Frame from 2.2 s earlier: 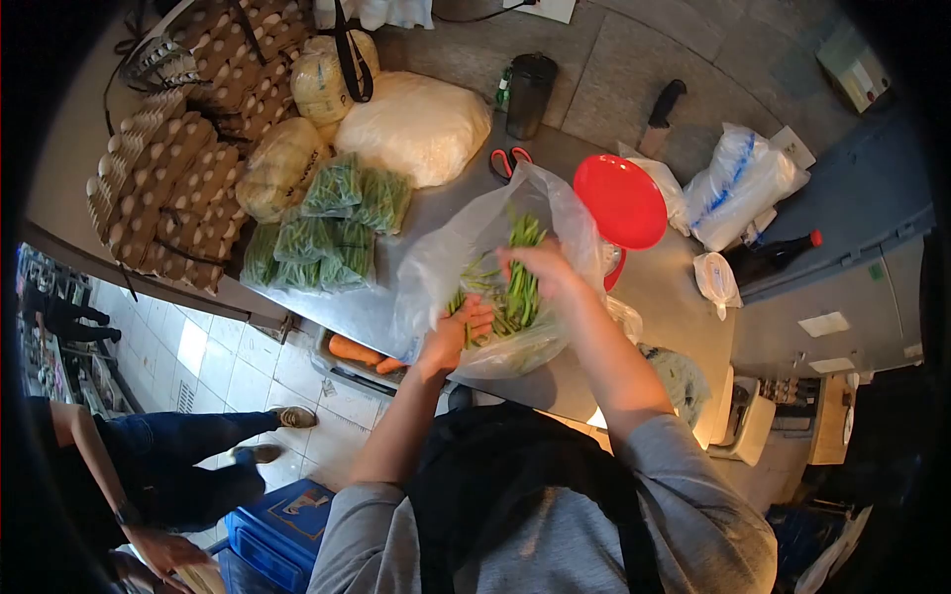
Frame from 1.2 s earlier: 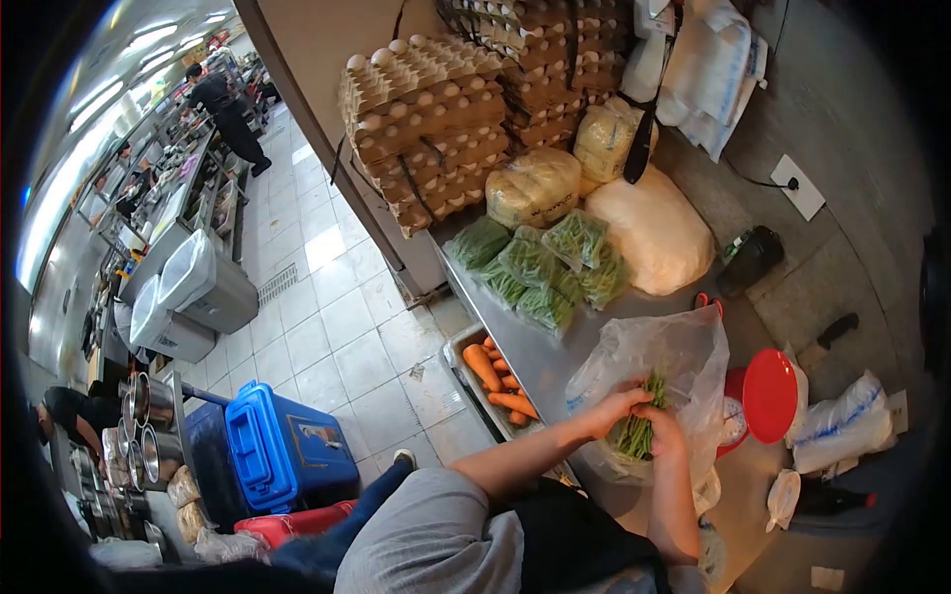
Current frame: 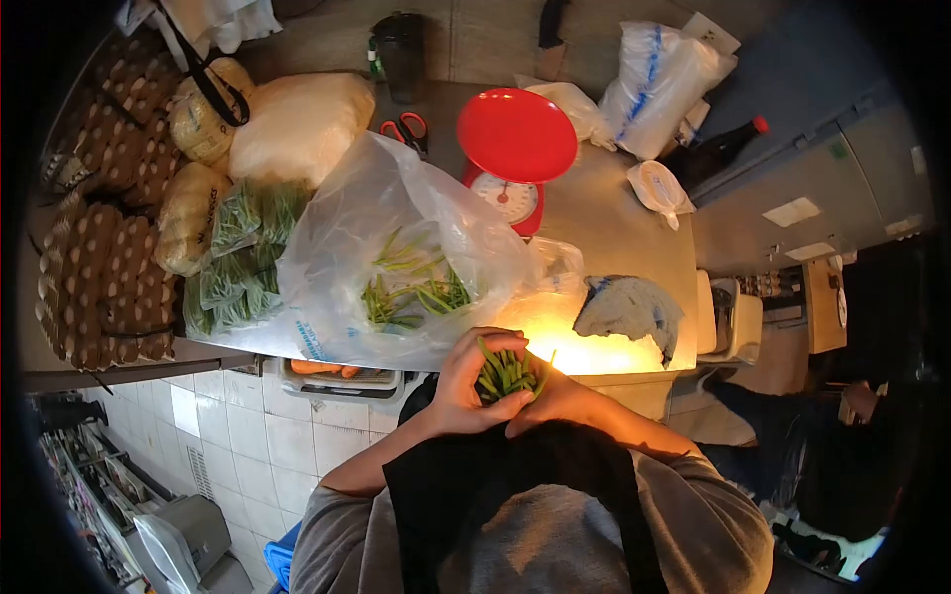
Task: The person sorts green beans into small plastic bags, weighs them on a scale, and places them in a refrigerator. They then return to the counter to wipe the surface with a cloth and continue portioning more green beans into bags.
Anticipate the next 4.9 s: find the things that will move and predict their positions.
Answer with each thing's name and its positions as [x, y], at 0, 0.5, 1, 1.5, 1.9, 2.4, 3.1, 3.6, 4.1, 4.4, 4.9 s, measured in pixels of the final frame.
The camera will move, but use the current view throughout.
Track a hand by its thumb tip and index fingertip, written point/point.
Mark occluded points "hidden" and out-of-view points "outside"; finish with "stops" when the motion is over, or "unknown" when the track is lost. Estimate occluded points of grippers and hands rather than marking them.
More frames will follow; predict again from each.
small clear plastic bag: [550, 278] [550, 278] [550, 278] [550, 278] [550, 278] [550, 278] [550, 278] [560, 269] [544, 294] [561, 274] [575, 268]
bunch of green beans: [507, 374] [561, 389] [596, 356] [592, 345] [621, 287] [630, 293] [606, 308] [612, 220] [542, 272] [551, 275] [571, 272]
left hand: [525, 394]/[520, 344] [563, 373]/[581, 346] [598, 348]/[605, 301] [611, 309]/[597, 278] [603, 317]/[604, 302] [559, 334]/[561, 326] [589, 325]/[577, 309] [550, 263]/[541, 247] [542, 289]/[537, 265] [548, 286]/[554, 250] [553, 271]/[568, 237]
right hand: [507, 428]/[485, 360] [539, 426]/[518, 368] [568, 403]/[551, 357] [572, 375]/[560, 338] [603, 286]/[597, 272] [609, 302]/[605, 281] [587, 317]/[586, 297] [586, 225]/[592, 209] [549, 284]/[534, 257] [566, 273]/[552, 264] [584, 279]/[576, 266]

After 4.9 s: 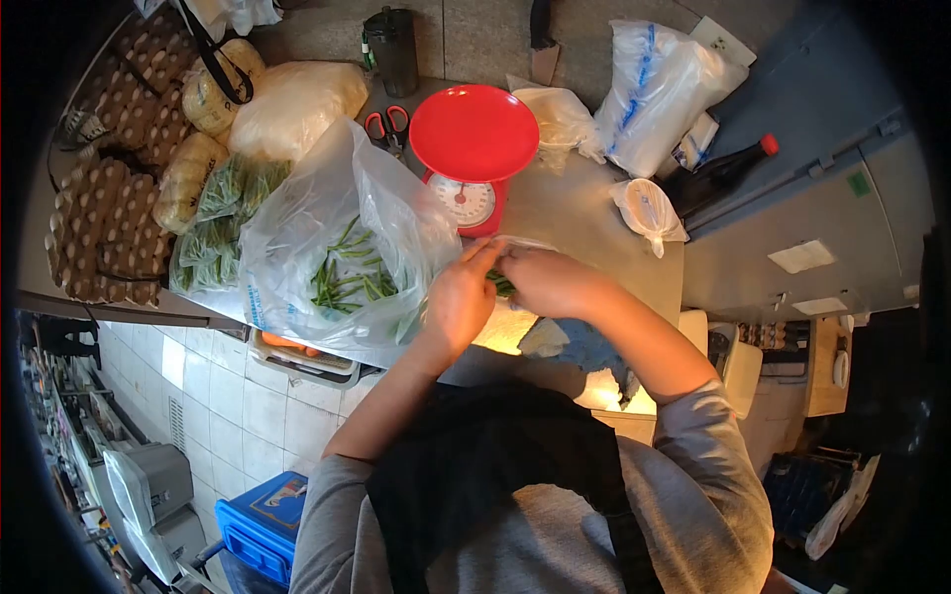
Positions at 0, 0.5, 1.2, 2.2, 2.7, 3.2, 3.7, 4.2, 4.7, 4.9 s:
large clear plastic bag: [348, 247] [348, 247] [333, 261] [338, 259] [338, 265] [332, 263] [320, 269] stops
bunch of green beans: hidden [316, 289] [304, 294] [341, 302] [332, 303] [341, 305] [351, 259] [364, 264] [345, 274] [353, 275]
left hand: [481, 278]/[503, 243] [435, 260]/[433, 237] [279, 318]/[263, 281] [289, 322]/[270, 273] [289, 333]/[264, 283] [283, 331]/[259, 285] [324, 293]/[305, 262] [319, 296]/[336, 303] [340, 301]/[338, 300] [329, 303]/[330, 290]
right hand: [519, 293]/[515, 278] [496, 302]/[486, 288] [307, 299]/[298, 296] [360, 260]/[352, 249] [342, 298]/[340, 276] [344, 316]/[340, 293] [328, 238]/[332, 234] [338, 245]/[344, 248] [324, 267]/[330, 270] [338, 252]/[343, 254]

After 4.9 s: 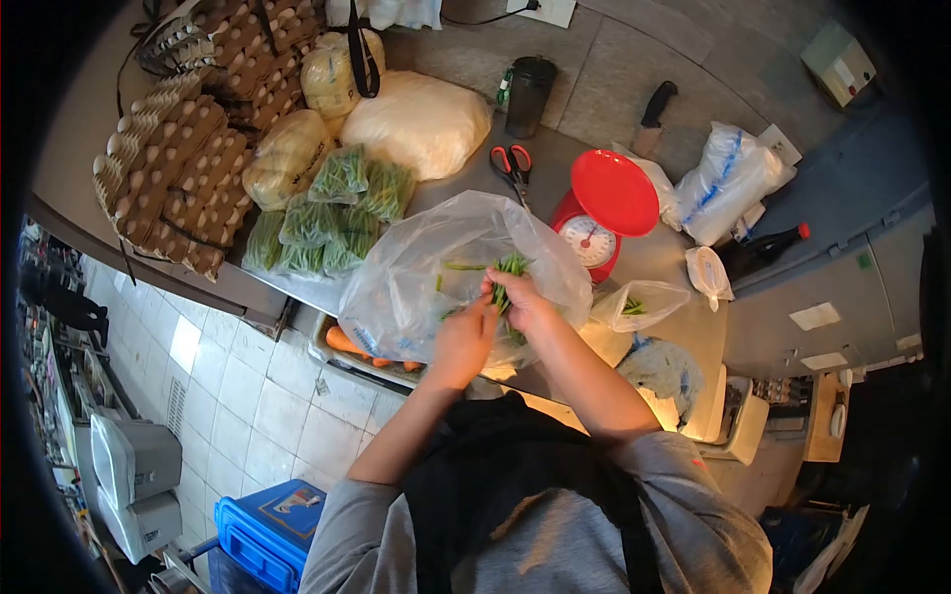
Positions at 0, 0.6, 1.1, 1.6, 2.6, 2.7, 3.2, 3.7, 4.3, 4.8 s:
large clear plastic bag: [464, 279] [464, 279] [464, 279] [464, 279] [510, 306] [511, 312] [494, 309] [497, 302] [492, 290] [492, 290]
small clear plastic bag: [639, 306] [639, 306] [634, 304] [654, 278] [638, 317] stops
bunch of green beans: [505, 291] [545, 402] [677, 279] hidden hidden hidden hidden hidden hidden hidden
bunch of green beans: hidden [536, 316] [536, 316] [536, 316] [536, 316] [536, 316] [523, 314] [556, 280] [523, 287] [512, 293]
left hand: [491, 312]/[485, 301] [557, 404]/[572, 370] [613, 310]/[612, 292] [628, 293]/[636, 266] [544, 380]/[542, 370] [552, 378]/[552, 367] [501, 344]/[503, 332] [492, 343]/[494, 323] [524, 322]/[523, 330] [506, 313]/[507, 319]
right hand: [486, 268]/[486, 271] [530, 428]/[520, 411] [652, 284]/[657, 269] [618, 303]/[606, 294] [576, 299]/[573, 288] [566, 303]/[566, 287] [523, 326]/[531, 289] [535, 265]/[535, 269] [511, 262]/[510, 272] [508, 278]/[502, 288]

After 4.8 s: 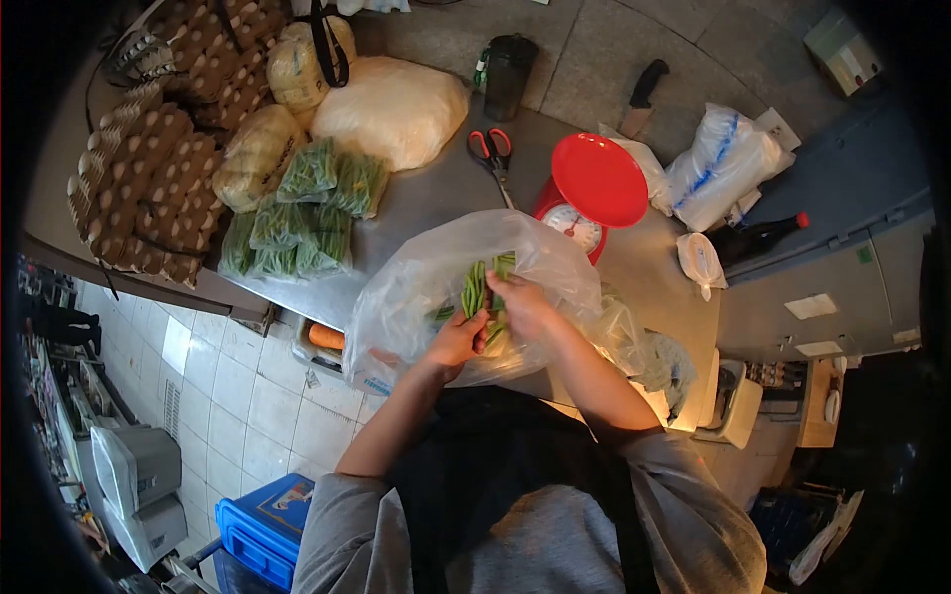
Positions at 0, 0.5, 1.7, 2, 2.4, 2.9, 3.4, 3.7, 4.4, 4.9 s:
small clear plastic bag: [615, 327] [615, 327] [631, 306] [623, 292] [649, 301] [594, 352] stops
bunch of green beans: [487, 294] [526, 310] [646, 299] [639, 295] hidden hidden hidden hidden hidden hidden
bunch of green beans: hidden hidden [486, 283] [486, 283] [486, 283] [486, 283] [486, 283] [495, 307] [490, 278] [507, 261]
left hand: [484, 311]/[487, 317] [485, 301]/[481, 277] [600, 283]/[599, 261] [595, 260]/[587, 244] [622, 275]/[621, 259] [605, 261]/[598, 258] [440, 326]/[439, 306] [441, 319]/[442, 312] [444, 314]/[433, 305] [439, 285]/[441, 281]
right hand: [486, 275]/[480, 284] [502, 307]/[500, 299] [614, 303]/[619, 287] [605, 303]/[610, 282] [621, 302]/[609, 292] [661, 286]/[654, 276] [495, 333]/[489, 322] [507, 316]/[502, 307] [500, 267]/[498, 252] [508, 249]/[515, 257]

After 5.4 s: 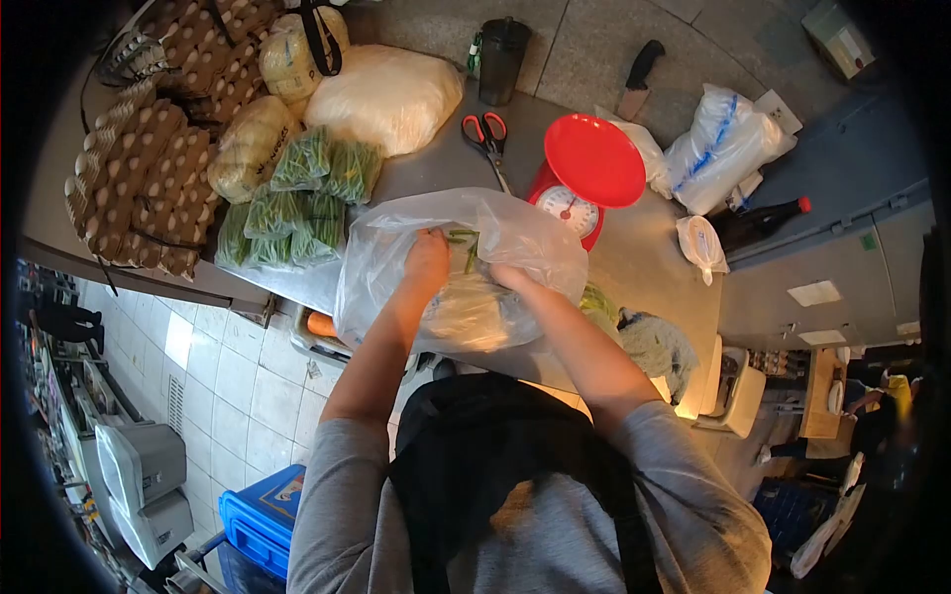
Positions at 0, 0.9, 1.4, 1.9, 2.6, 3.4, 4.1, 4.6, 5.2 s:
large clear plastic bag: [464, 270] [459, 266] [457, 266] [462, 258] [454, 271] [461, 269] [463, 278] [453, 266] [436, 284]
bunch of green beans: [473, 249] [480, 240] [469, 258] [493, 234] [454, 303] [552, 285] [506, 272] [526, 291] [460, 282]
left hand: [445, 251]/[441, 243] [442, 258]/[439, 247] [419, 244]/[415, 235] [411, 261]/[406, 252] [424, 254]/[406, 247] [393, 237]/[402, 233] [429, 240]/[427, 235] [356, 228]/[359, 236] [449, 263]/[471, 262]
right hand: [473, 256]/[482, 246] [479, 233]/[487, 216] [477, 242]/[480, 242] [476, 208]/[473, 209] [462, 317]/[471, 303] [548, 223]/[535, 221] [488, 243]/[488, 250] [526, 224]/[518, 226] [470, 287]/[472, 284]

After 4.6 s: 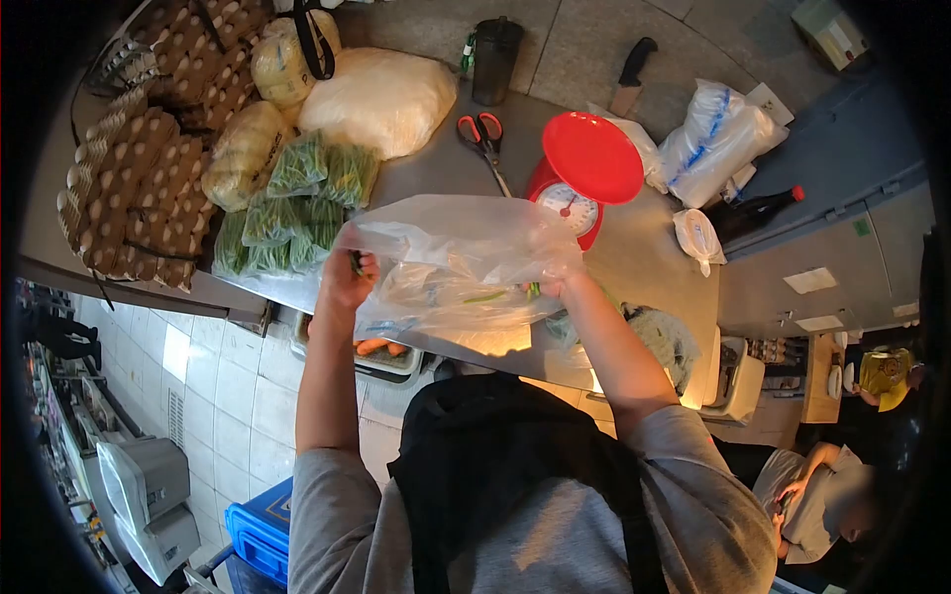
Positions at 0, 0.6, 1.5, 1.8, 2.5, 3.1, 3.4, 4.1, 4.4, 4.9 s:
large clear plastic bag: [458, 267] [440, 286] [455, 295] stops
small clear plastic bag: [565, 339] [565, 339] [565, 339] [565, 339] [593, 323] [572, 324] [569, 319] [584, 295] [599, 283] [642, 260]
bunch of green beans: [532, 290] [465, 283] [505, 367] [554, 356] [572, 360] [573, 343] hidden hidden hidden hidden
left hand: [356, 232]/[360, 240] [451, 264]/[473, 262] [522, 355]/[527, 359] [574, 353]/[572, 361] [588, 330]/[591, 333] [589, 326]/[585, 310] [592, 329]/[595, 318] [605, 300]/[608, 291] [625, 286]/[627, 276] [556, 257]/[566, 246]
right hand: [528, 222]/[520, 225] [474, 287]/[476, 284] [497, 337]/[480, 334] [626, 336]/[648, 314] [606, 353]/[609, 349] [605, 321]/[608, 321] [602, 319]/[605, 316] [627, 314]/[628, 319] [653, 281]/[653, 288] [666, 273]/[670, 272]

